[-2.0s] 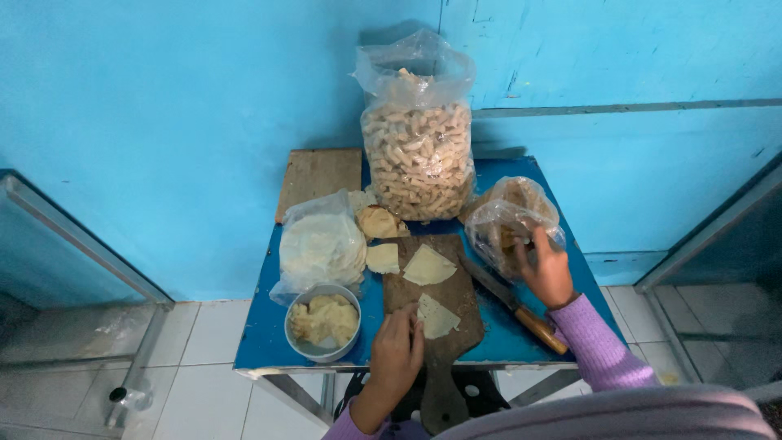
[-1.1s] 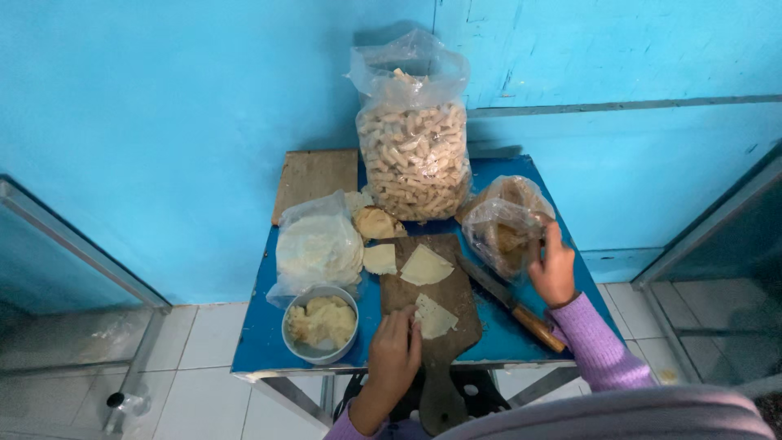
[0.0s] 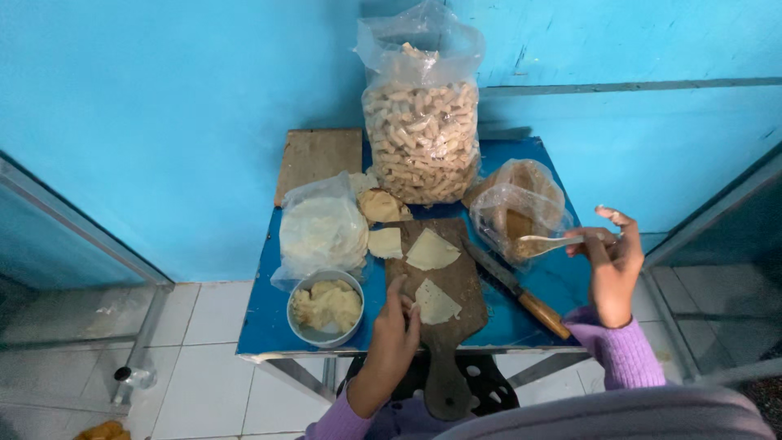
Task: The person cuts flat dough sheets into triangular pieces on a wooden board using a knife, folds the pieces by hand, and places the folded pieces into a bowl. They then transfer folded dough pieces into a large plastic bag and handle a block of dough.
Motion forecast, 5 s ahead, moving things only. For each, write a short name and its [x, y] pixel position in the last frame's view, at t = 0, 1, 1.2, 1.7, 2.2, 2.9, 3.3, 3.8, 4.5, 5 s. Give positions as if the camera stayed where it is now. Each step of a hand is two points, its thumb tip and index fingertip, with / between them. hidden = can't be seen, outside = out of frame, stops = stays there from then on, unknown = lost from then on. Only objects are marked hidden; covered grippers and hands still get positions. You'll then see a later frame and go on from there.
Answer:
small plastic spoon: [546, 243] [450, 309] [487, 284] [522, 247] stops
triangular dough wrapper: [435, 303] [434, 307] [436, 307] [438, 306] [437, 303] [432, 296] [429, 298] [429, 298] [428, 295] [430, 287]
left hand: [417, 309]/[403, 277] [416, 309]/[398, 277] [419, 312]/[401, 281] [420, 317]/[419, 291] [426, 320]/[428, 310] [426, 322]/[427, 311] [425, 333]/[425, 316] [423, 317]/[423, 309] [424, 315]/[426, 306] [421, 300]/[423, 295]
right hand: [590, 234]/[599, 214] [484, 334]/[472, 323] [510, 305]/[513, 297] [472, 308]/[477, 273] [454, 317]/[458, 280] [441, 324]/[445, 293] [445, 327]/[439, 305] [440, 314]/[438, 290] [441, 314]/[432, 287] [441, 301]/[432, 267]

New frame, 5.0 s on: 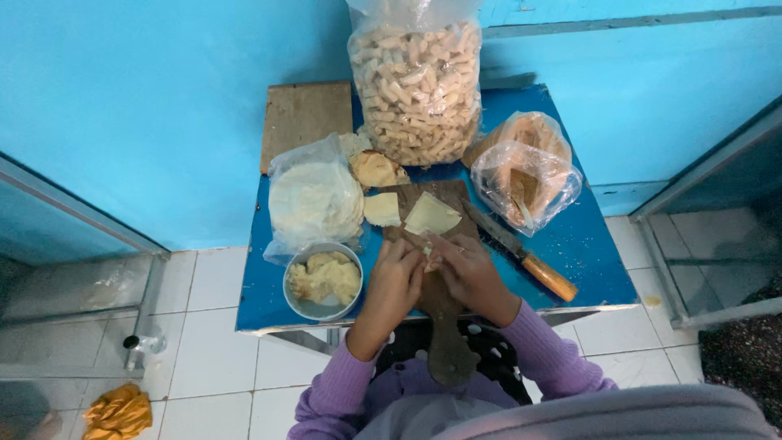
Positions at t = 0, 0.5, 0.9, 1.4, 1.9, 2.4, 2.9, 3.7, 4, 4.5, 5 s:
small plastic spoon: [523, 208] [523, 208] [523, 208] [523, 208] [523, 208] [523, 208] [540, 199] [541, 191] [541, 190] [554, 195] [502, 247]
triangular dough wrapper: [428, 253] [425, 252] [426, 242] [451, 271] hidden hidden hidden hidden hidden hidden hidden
triangular dough wrapper: [431, 215] [431, 215] [431, 215] [431, 215] [431, 215] [439, 211] [439, 212] [444, 213] [437, 249] [420, 275] [420, 275]
left hand: [419, 266]/[421, 261] [417, 258]/[416, 251] [412, 252]/[411, 234] [428, 265]/[419, 235] [425, 236]/[414, 220] [415, 221]/[411, 211] [417, 225]/[410, 209] [426, 212]/[424, 194] [426, 250]/[415, 229] [405, 287]/[390, 262] [398, 289]/[390, 275]
right hand: [439, 267]/[429, 233] [436, 261]/[427, 233] [437, 251]/[438, 211] [459, 277]/[477, 250] unknown

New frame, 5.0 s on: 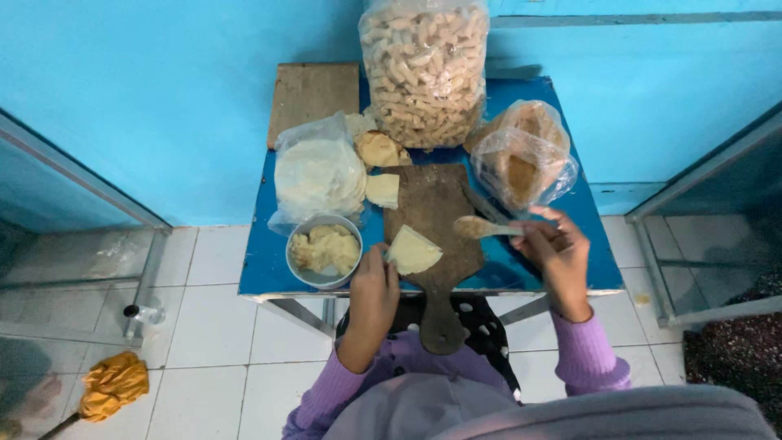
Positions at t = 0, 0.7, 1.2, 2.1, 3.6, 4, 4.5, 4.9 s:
small plastic spoon: [491, 229] [425, 254] [519, 199] [517, 192] stops
triangular dough wrapper: [413, 251] [411, 248] [411, 250] [409, 246] [403, 241] [403, 237] [402, 234] [401, 230]
left hand: [392, 263]/[385, 249] [392, 259]/[387, 247] [396, 261]/[389, 245] [403, 261]/[404, 249] [400, 267]/[399, 259] [399, 259]/[400, 252] [398, 256]/[399, 251] [397, 246]/[399, 241]
right hand: [531, 230]/[533, 211] [464, 266]/[463, 261] [509, 220]/[520, 192] [426, 258]/[436, 230] [418, 263]/[415, 246] [419, 256]/[414, 234] [419, 252]/[410, 212] [415, 245]/[410, 207]

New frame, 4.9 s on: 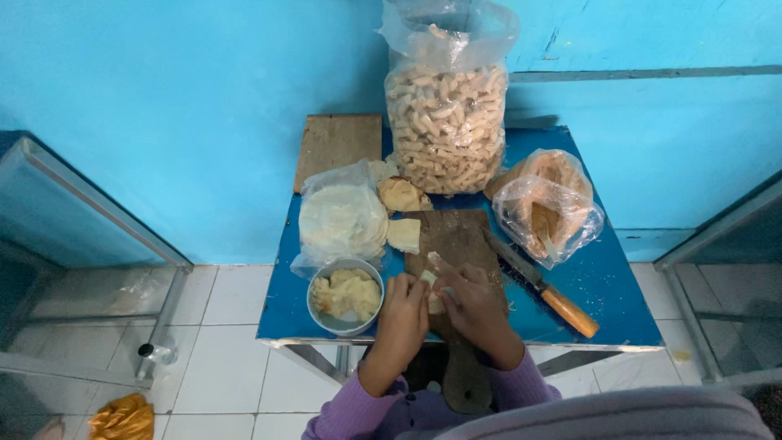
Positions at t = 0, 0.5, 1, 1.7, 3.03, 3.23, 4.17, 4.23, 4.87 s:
triangular dough wrapper: [428, 280] [427, 277] [426, 279] [438, 293] hidden hidden hidden hidden hidden
triangular dough wrapper: [436, 304] [436, 304] [436, 304] [436, 304] [436, 294] [432, 290] stops
left hand: [423, 296]/[425, 291] [424, 297]/[422, 290] [418, 290]/[415, 268] [442, 299]/[431, 267] [447, 329]/[444, 311] stops
right hand: [441, 295]/[437, 256] [434, 291]/[430, 256] [434, 286]/[427, 257] [450, 303]/[450, 259] [452, 14]/[447, 11] [427, 39]/[435, 32] [406, 57]/[402, 45] [413, 65]/[399, 53] [418, 59]/[396, 49]

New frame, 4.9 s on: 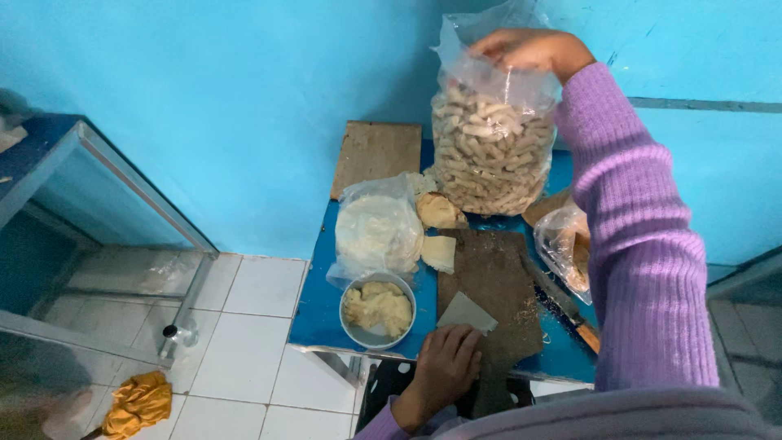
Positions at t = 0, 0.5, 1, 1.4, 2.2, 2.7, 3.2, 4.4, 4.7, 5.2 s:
small plastic spoon: [593, 281] [593, 281] [593, 281] [593, 281] [593, 281] [600, 265] [604, 255] [535, 321] [510, 326] [559, 302]
triangular dough wrapper: [467, 314] [466, 314] [467, 314] [466, 313] [475, 320] [491, 323] [502, 319] [492, 333] stops
left hand: [477, 356]/[477, 333] [476, 357]/[477, 334] [476, 359]/[477, 335] [476, 359]/[476, 335] [462, 333]/[453, 318] [473, 309]/[477, 288] [480, 304]/[477, 296] [463, 337]/[459, 300] [463, 333]/[453, 293] [462, 331]/[451, 290]
right hand: [473, 81]/[450, 69] [500, 100]/[482, 85] [508, 97]/[493, 72] [470, 71]/[460, 59] [608, 282]/[614, 261] [598, 277]/[607, 256] [612, 265]/[614, 257] [579, 324]/[583, 303] [547, 342]/[551, 327] [589, 329]/[601, 323]

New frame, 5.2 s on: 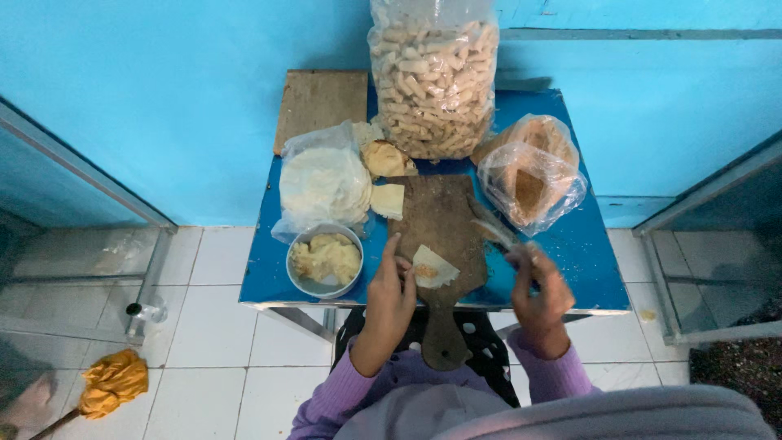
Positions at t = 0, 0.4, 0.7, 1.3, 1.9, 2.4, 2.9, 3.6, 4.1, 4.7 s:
small plastic spoon: [495, 233] [527, 208] stops
triangular dough wrapper: [433, 268] [432, 268] [434, 268] [427, 258] [426, 263] [424, 256] [427, 257] [423, 251] [421, 249] [425, 241]
left hand: [409, 270]/[395, 233] [412, 276]/[397, 235] [418, 273]/[402, 232] [423, 275]/[414, 236] [424, 284]/[417, 238] [422, 277]/[409, 230] [422, 278]/[419, 234] [421, 262]/[411, 219] [419, 259]/[408, 220] [411, 253]/[393, 218]
right hand: [523, 256]/[531, 249] [528, 234]/[531, 209] [454, 281]/[460, 253] [441, 275]/[448, 250] [442, 283]/[435, 252] [437, 279]/[436, 260] [437, 277]/[431, 242] [435, 264]/[433, 222] [432, 256]/[427, 224] [431, 249]/[444, 206]

